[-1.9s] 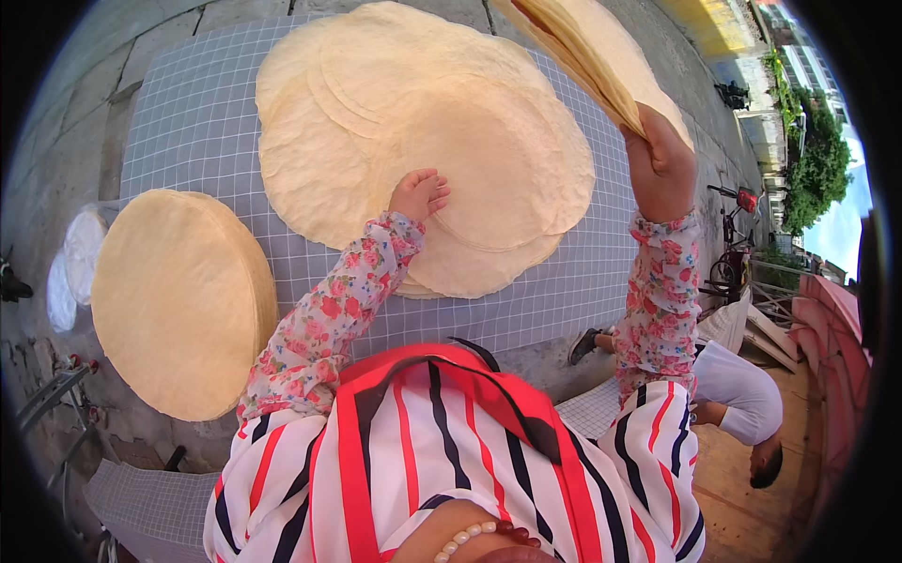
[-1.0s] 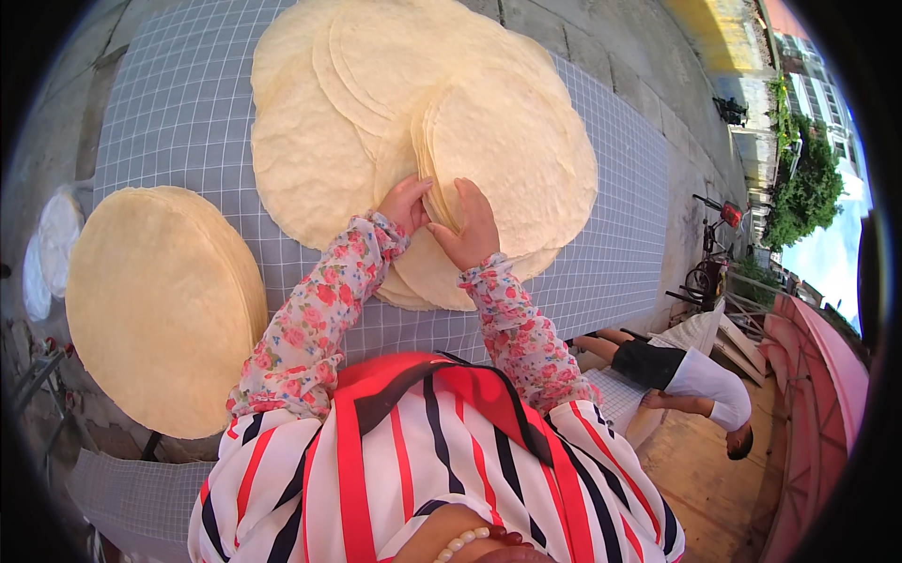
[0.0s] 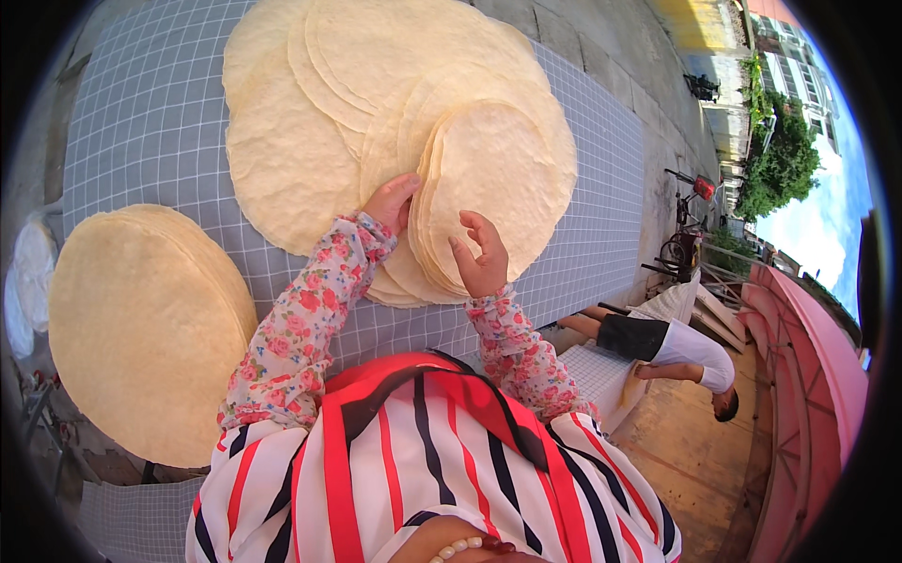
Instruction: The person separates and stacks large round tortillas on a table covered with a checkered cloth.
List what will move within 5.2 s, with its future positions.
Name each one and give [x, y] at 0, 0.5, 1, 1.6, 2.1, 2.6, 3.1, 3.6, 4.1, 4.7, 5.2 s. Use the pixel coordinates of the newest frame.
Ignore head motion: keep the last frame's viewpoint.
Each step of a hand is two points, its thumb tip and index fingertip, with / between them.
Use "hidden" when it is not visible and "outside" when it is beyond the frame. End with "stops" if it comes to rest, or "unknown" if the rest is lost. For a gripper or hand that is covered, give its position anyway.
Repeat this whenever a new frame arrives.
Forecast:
left hand: [418, 177]/[434, 176] [429, 191]/[433, 176] [428, 192]/[434, 181] [425, 188]/[438, 184] [421, 188]/[435, 187] [416, 190]/[430, 189] [422, 201]/[436, 188] [427, 194]/[434, 196] [427, 199]/[436, 199] [428, 208]/[440, 200] [417, 193]/[427, 197]
right hand: [454, 241]/[464, 217] [434, 187]/[449, 186] [446, 197]/[452, 203] [436, 186]/[445, 193] [437, 201]/[447, 200] [438, 205]/[441, 201] [431, 221]/[451, 208] [432, 215]/[447, 199] [446, 208]/[452, 198] [427, 235]/[448, 200] [441, 248]/[441, 221]

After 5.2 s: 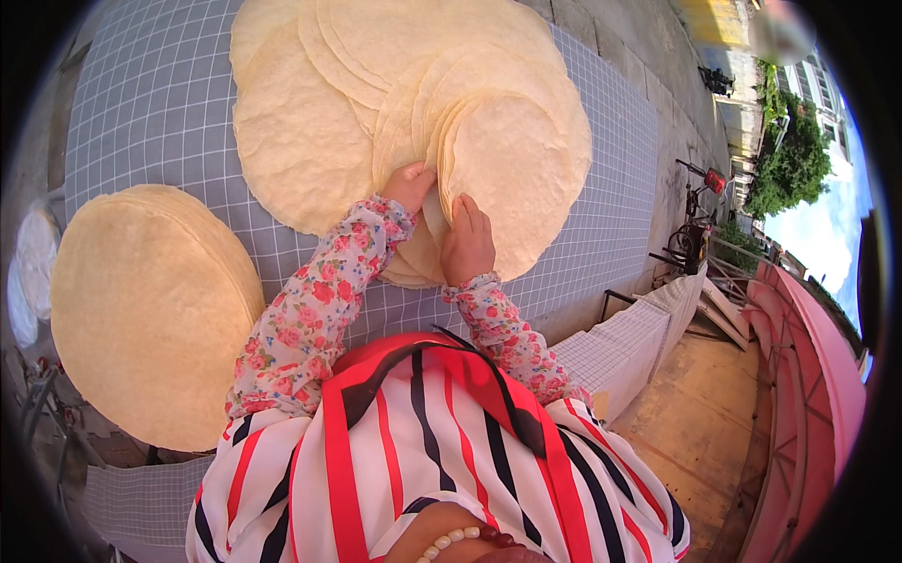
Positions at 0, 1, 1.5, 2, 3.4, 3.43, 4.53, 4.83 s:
bunch of round tortillas: [507, 180] [504, 163] [499, 158] [463, 185] [365, 133] [366, 134] [360, 137] [394, 165]
left hand: [433, 168]/[443, 172] [419, 155]/[430, 159] [424, 157]/[433, 154] [443, 188]/[443, 180] [278, 171]/[274, 166] [278, 170]/[275, 165] [277, 176]/[275, 167] [340, 231]/[337, 204]
right hand: [457, 226]/[459, 198] [438, 151]/[451, 158] [426, 139]/[443, 146] [462, 148]/[471, 133] [436, 162]/[436, 151] [436, 162]/[436, 152] [427, 165]/[428, 155] [465, 162]/[463, 148]

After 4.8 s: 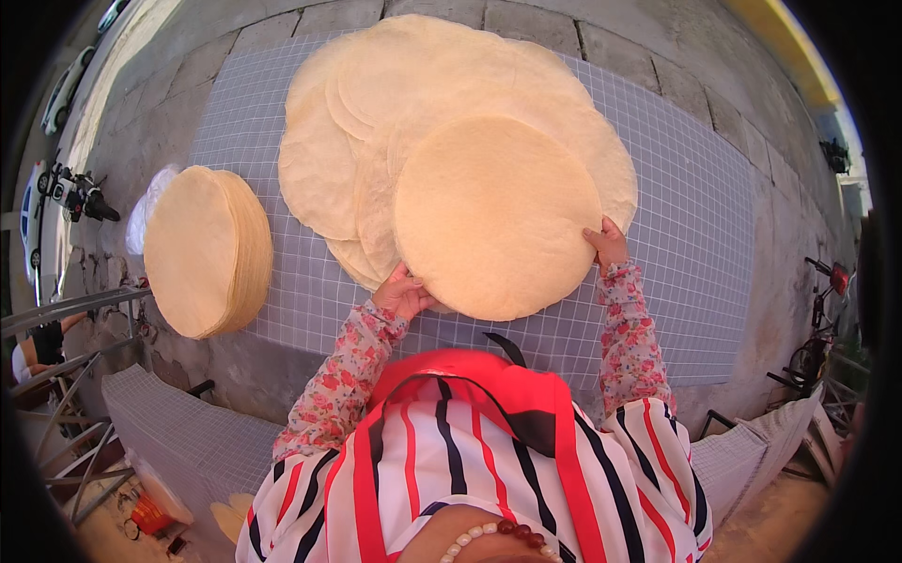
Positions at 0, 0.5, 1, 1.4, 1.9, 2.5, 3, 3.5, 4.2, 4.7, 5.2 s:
bunch of round tortillas: [496, 217] [510, 217] [518, 217] [521, 217] [525, 220] [526, 218] [524, 220] [533, 225] [125, 285] [176, 263] [166, 261]
left hand: [417, 274]/[425, 247] [413, 187]/[414, 174] [430, 175]/[425, 175] [438, 182]/[426, 185] [441, 182]/[432, 186] [433, 178]/[422, 184] [432, 172]/[423, 174] [443, 161]/[451, 140] [80, 295]/[80, 285] [167, 296]/[166, 288] [164, 300]/[161, 288]
right hand: [583, 227]/[583, 212] [599, 226]/[598, 212] [608, 220]/[605, 215] [611, 223]/[608, 218] [611, 225]/[609, 219] [615, 225]/[612, 217] [608, 246]/[626, 220] [632, 229]/[636, 204] [201, 111]/[189, 96] [234, 137]/[229, 127] [243, 123]/[257, 109]

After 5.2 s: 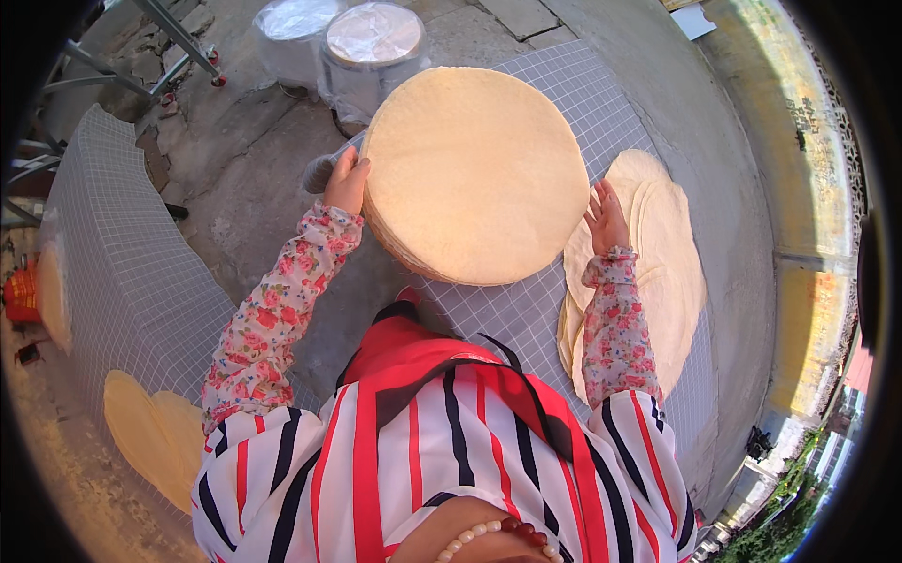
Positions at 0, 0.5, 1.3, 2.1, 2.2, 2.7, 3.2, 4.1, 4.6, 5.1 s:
bunch of round tortillas: [475, 175] [500, 176] stops
bunch of round tortillas: hidden [659, 331] [659, 331] [663, 336] [666, 339] [715, 334] [658, 346] [689, 349] [660, 353] [710, 355]
left hand: [365, 162]/[359, 142] [351, 168]/[351, 146] [334, 148]/[327, 134] [603, 313]/[597, 312] [609, 321]/[604, 320] [586, 325]/[576, 314] [571, 333]/[553, 315] [565, 316]/[551, 298] [586, 327]/[580, 325] [575, 313]/[564, 300]
right hand: [607, 190]/[601, 178] [611, 190]/[607, 180] [591, 282]/[602, 270] [615, 365]/[625, 356] [614, 359]/[629, 348] [725, 354]/[726, 343] [610, 365]/[608, 354] [695, 370]/[697, 360] [607, 374]/[612, 361] [716, 385]/[719, 376]

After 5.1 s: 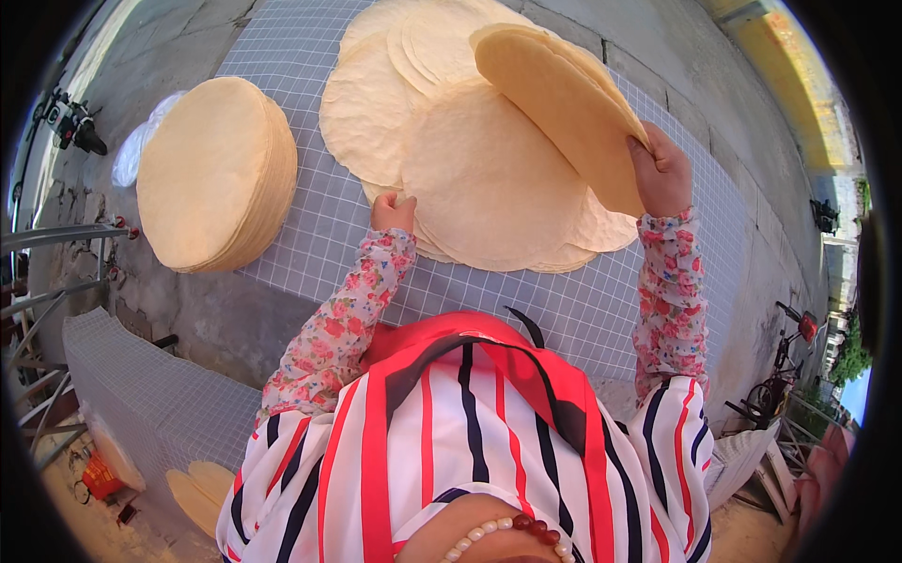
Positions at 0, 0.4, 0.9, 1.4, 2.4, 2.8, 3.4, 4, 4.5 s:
bunch of round tortillas: [564, 113] [527, 157] [521, 140] [635, 58] [497, 22] outside [478, 18] [546, 102] [548, 122]
left hand: [412, 196]/[396, 192] [449, 213]/[439, 219] [503, 211]/[502, 214] [465, 105]/[461, 105] [476, 69]/[475, 74] [430, 77]/[422, 82] [461, 78]/[466, 82] [444, 82]/[472, 91] [497, 173]/[499, 165]
right hand: [623, 145]/[618, 132] [519, 223]/[513, 212] [507, 234]/[512, 217] [724, 40]/[718, 31] [489, 84]/[499, 75] outside [516, 40]/[519, 37] [618, 195]/[607, 180] [657, 196]/[646, 175]

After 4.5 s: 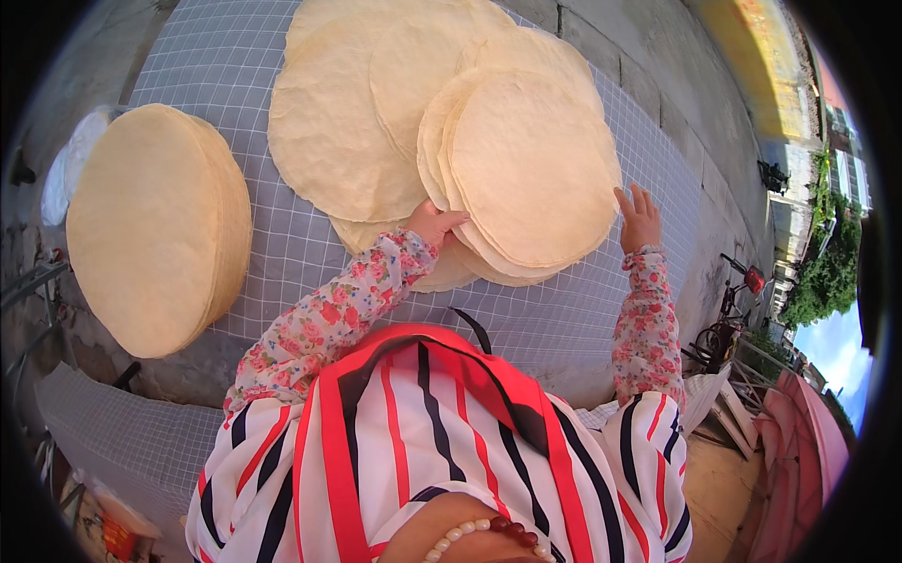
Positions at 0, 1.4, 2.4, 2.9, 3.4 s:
bunch of round tortillas: [530, 169] [534, 185] [529, 183] [531, 183] [522, 187]
left hand: [462, 206]/[461, 188] [455, 203]/[454, 195] [451, 204]/[450, 198] [448, 207]/[448, 201] [445, 201]/[443, 191]
right hand: [623, 213]/[614, 191] [468, 237]/[472, 222] [470, 235]/[471, 224] [462, 219]/[468, 211] [452, 231]/[452, 227]

